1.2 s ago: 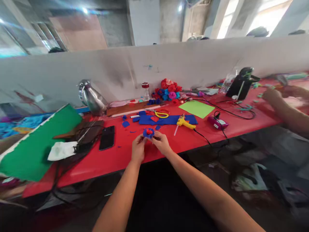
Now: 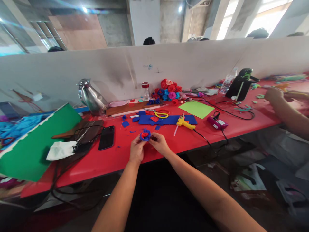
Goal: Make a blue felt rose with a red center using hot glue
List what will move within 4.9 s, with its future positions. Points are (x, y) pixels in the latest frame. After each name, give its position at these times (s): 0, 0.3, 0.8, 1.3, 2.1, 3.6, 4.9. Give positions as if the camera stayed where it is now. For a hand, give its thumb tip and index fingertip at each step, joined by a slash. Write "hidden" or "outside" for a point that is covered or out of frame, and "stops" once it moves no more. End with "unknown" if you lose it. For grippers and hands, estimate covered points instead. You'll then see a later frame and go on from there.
right hand: (147, 140)/(147, 139) (146, 140)/(146, 140) (151, 132)/(150, 140) (150, 136)/(152, 140) (152, 133)/(153, 141) (150, 135)/(149, 133) (147, 135)/(143, 135)

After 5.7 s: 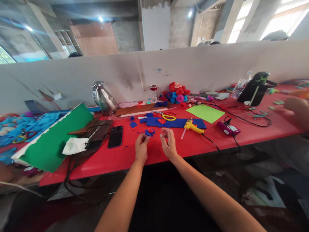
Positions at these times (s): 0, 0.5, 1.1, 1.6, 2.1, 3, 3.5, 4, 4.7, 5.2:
blue felt rose with red center: (150, 133) (150, 132) (153, 135) (153, 137) (152, 137) (140, 132) (142, 130) (139, 132) (152, 134) (154, 134)
left hand: (150, 136)/(148, 139) (151, 137)/(149, 137) (154, 136)/(153, 135) (154, 138)/(152, 135) (154, 138)/(151, 136) (146, 135)/(143, 136) (148, 135)/(145, 136) (147, 135)/(144, 137) (151, 139)/(151, 136) (152, 138)/(154, 137)
right hand: (162, 135)/(161, 130) (159, 137)/(157, 135) (157, 140)/(151, 137) (157, 140)/(150, 139) (156, 139)/(150, 139) (153, 141)/(151, 143) (153, 142)/(150, 144) (154, 141)/(152, 143) (153, 140)/(153, 137) (153, 138)/(154, 142)

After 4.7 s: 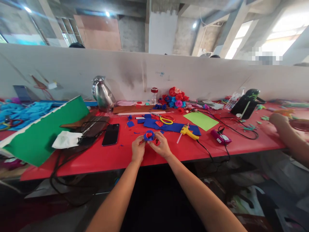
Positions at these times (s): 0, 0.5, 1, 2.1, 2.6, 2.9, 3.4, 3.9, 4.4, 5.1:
right hand: (149, 141)/(150, 139) (150, 140)/(150, 144) (150, 139)/(150, 143) (152, 138)/(153, 142) (154, 138)/(155, 142) (152, 140)/(153, 142) (153, 139)/(155, 144) (156, 137)/(156, 141) (154, 139)/(156, 142) (157, 135)/(157, 139)

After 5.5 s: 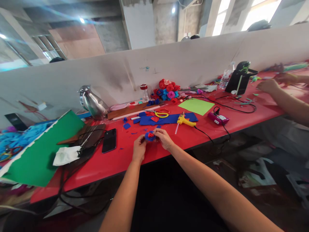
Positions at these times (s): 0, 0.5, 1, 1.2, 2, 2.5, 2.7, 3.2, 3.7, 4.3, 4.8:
right hand: (152, 133)/(154, 136) (153, 133)/(154, 135) (152, 133)/(154, 135) (152, 131)/(155, 135) (152, 130)/(155, 135) (150, 134)/(152, 135) (148, 137)/(150, 137) (148, 137)/(150, 137) (150, 133)/(152, 134) (147, 135)/(150, 136) (146, 138)/(147, 138)

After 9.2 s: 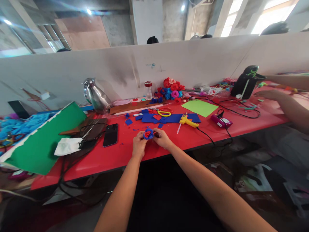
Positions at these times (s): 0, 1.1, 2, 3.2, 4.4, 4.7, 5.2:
left hand: (152, 134)/(150, 136) (150, 139)/(154, 137) (148, 139)/(154, 138) (147, 136)/(149, 137) stops
right hand: (150, 138)/(150, 136) (152, 131)/(154, 135) (153, 130)/(155, 136) (153, 130)/(155, 135) (154, 129)/(155, 135) (153, 129)/(155, 135) (152, 131)/(154, 134)

